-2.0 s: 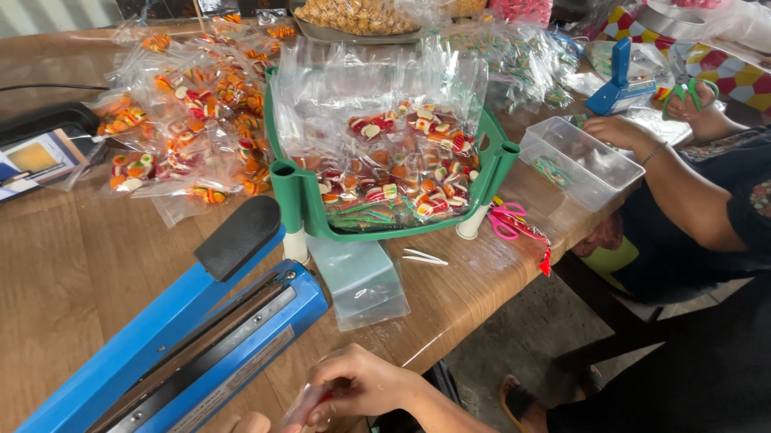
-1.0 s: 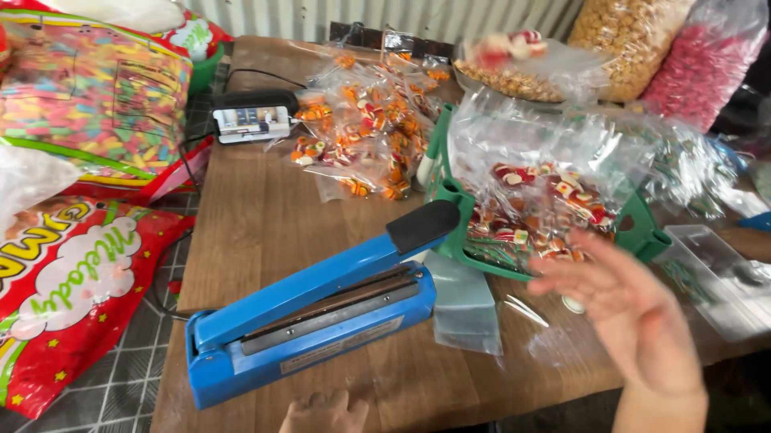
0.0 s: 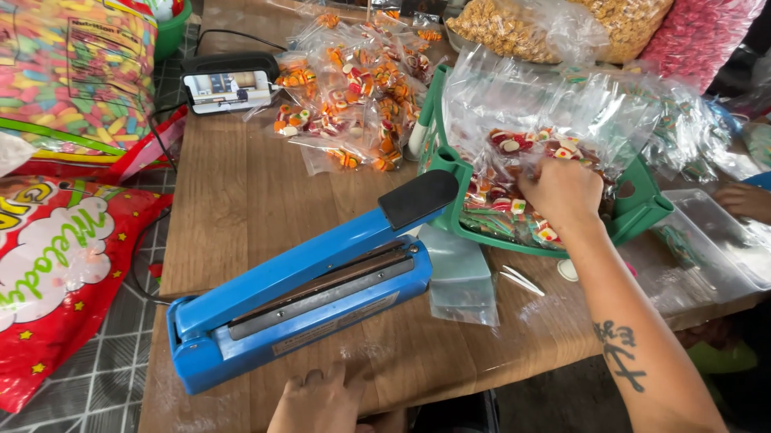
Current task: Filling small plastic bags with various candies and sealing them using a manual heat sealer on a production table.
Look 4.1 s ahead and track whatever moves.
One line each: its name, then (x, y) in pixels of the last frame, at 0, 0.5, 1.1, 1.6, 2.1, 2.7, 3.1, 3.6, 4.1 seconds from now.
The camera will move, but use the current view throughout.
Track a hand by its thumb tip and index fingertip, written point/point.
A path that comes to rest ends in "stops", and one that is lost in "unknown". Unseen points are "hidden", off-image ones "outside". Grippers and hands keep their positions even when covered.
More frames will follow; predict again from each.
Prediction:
small clear bag of gummies: (557, 162) (584, 180) (405, 354) (410, 325) (402, 327) (372, 330) (362, 314) (350, 315) (344, 312)
left hand: (380, 431)/(354, 387) (407, 375)/(397, 355) (371, 347)/(387, 356) (352, 335)/(349, 334) (364, 334)/(370, 312) (348, 335)/(336, 350) (284, 279)/(274, 272) (314, 265)/(332, 265) (303, 277)/(323, 274)
right hand: (523, 175)/(541, 185) (644, 188)/(634, 191) (479, 318)/(458, 314) (475, 315)/(478, 306) (441, 321)/(429, 305) (382, 332)/(375, 313) (351, 296)/(357, 294) (327, 279)/(333, 279) (350, 265)/(352, 268)

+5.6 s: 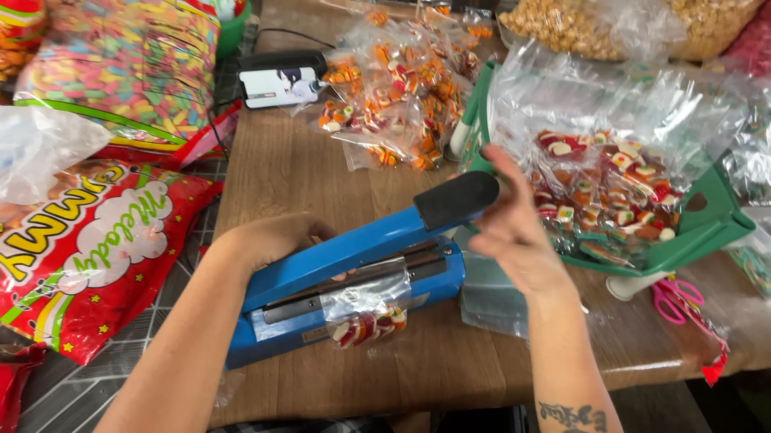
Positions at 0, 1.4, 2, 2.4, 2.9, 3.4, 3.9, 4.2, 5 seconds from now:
blue heat sealer: (343, 272) (361, 288) (338, 293) stops
left hand: (331, 258)/(344, 246) (402, 222)/(388, 240) (496, 206)/(454, 222) (492, 207)/(450, 217) stops
right hand: (466, 240)/(477, 158) (479, 229)/(457, 220) (475, 232)/(456, 214) (478, 234)/(456, 223) stops

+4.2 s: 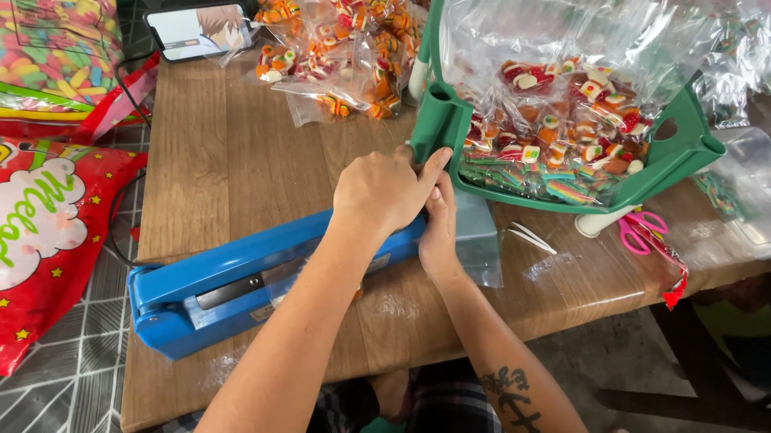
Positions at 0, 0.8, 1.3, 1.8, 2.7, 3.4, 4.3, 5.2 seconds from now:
blue heat sealer: (283, 271) (282, 270) (281, 270) (282, 272) (267, 268) (270, 261) stops
small clear bag of gummies: (284, 280) (284, 280) (284, 280) (284, 280) (284, 280) (284, 280) (284, 280) (297, 313)
left hand: (447, 153)/(404, 169) (444, 154)/(403, 168) (443, 153)/(403, 166) (445, 155)/(403, 168) (409, 361)/(389, 367) (406, 431)/(405, 424) (372, 385)/(374, 370) (324, 328)/(298, 307)
right hand: (440, 186)/(413, 176) (439, 187)/(413, 175) (437, 186)/(413, 175) (440, 187)/(416, 174) (425, 161)/(402, 146) (291, 300)/(307, 253) (355, 262)/(363, 223) (321, 266)/(312, 244)

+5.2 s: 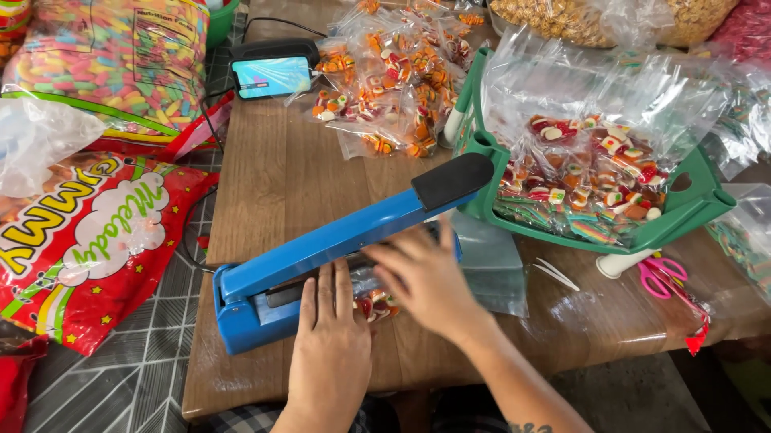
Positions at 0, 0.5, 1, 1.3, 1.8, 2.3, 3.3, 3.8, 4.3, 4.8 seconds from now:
small clear bag of gummies: (367, 297) (377, 283) (367, 286) (367, 283) (414, 299) (433, 361) hidden hidden hidden hidden
small clear bag of red gummies: hidden hidden hidden hidden hidden hidden (669, 137) (671, 123) (721, 106) (486, 305)
left hand: (369, 328)/(347, 308) (376, 318)/(364, 322) (397, 376)/(392, 380) (400, 373)/(395, 380) (415, 341)/(406, 314) (430, 372)/(390, 377) (411, 345)/(374, 361) (403, 344)/(368, 357) (408, 340)/(378, 352) (495, 368)/(440, 275)
right hand: (374, 270)/(367, 250) (399, 250)/(396, 234) (404, 241)/(406, 244) (407, 247)/(409, 254) (434, 288)/(430, 291) (401, 397)/(397, 372) (699, 117)/(706, 110) (696, 94)/(705, 98) outside (571, 239)/(574, 230)

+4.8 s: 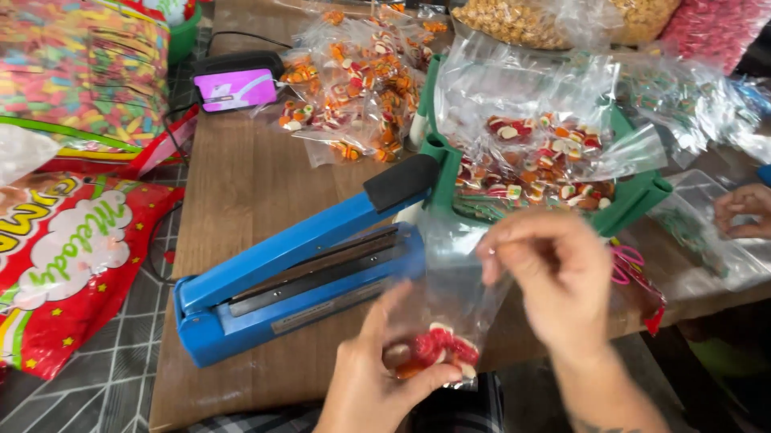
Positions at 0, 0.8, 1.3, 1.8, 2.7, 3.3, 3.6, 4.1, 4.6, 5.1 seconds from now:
small clear bag of red gummies: (443, 310) (374, 321) (378, 299) (387, 296) (340, 299) (334, 297) (328, 294) (335, 291) stops
left hand: (458, 372)/(404, 283) (324, 334)/(365, 340) (351, 325)/(330, 317) (354, 326)/(359, 303) (238, 240)/(243, 235) (301, 256)/(314, 259) (299, 256)/(317, 254) (298, 261)/(317, 259) (300, 270)/(320, 258) (300, 266)/(320, 253)
right hand: (513, 242)/(518, 233) (435, 305)/(406, 309) (447, 310)/(456, 305) (427, 302)/(416, 281) (334, 266)/(339, 273) (325, 255)/(340, 260) (349, 251)/(356, 249) (352, 246)/(355, 244) (351, 243)/(357, 242) (347, 242)/(366, 243)

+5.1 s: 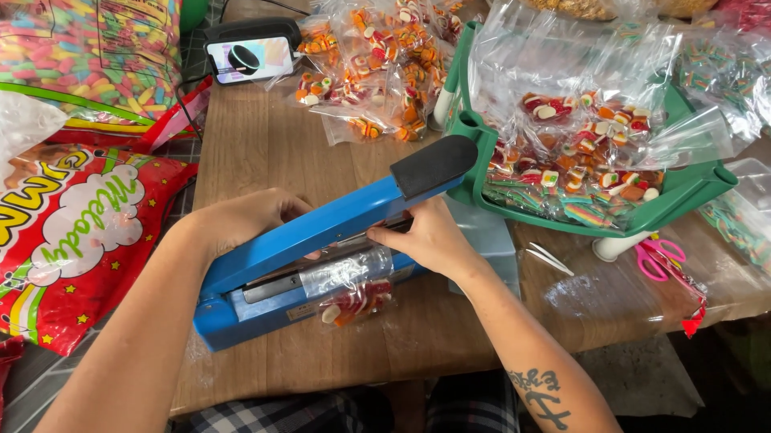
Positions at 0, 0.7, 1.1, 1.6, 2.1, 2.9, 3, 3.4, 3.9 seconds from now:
blue heat sealer: (325, 249) (329, 259) (327, 270) (327, 263) (321, 268) (324, 267) (324, 267) (322, 265) (332, 263)
small clear bag of red gummies: (348, 285) (351, 284) (384, 279) stops
left hand: (312, 250)/(333, 237) (300, 228)/(308, 224) (312, 237)/(320, 238) (446, 192)/(414, 186) (459, 179)/(414, 202) (461, 179)/(416, 206) (461, 179)/(415, 205) (459, 176)/(417, 201) (487, 350)/(485, 339)
right hand: (362, 226)/(382, 227) (447, 181)/(443, 154) (446, 201)/(434, 193) (448, 200)/(433, 193) (453, 202)/(436, 199) (455, 204)/(439, 198) (455, 206)/(439, 200) (454, 205)/(438, 196) (457, 200)/(441, 189)

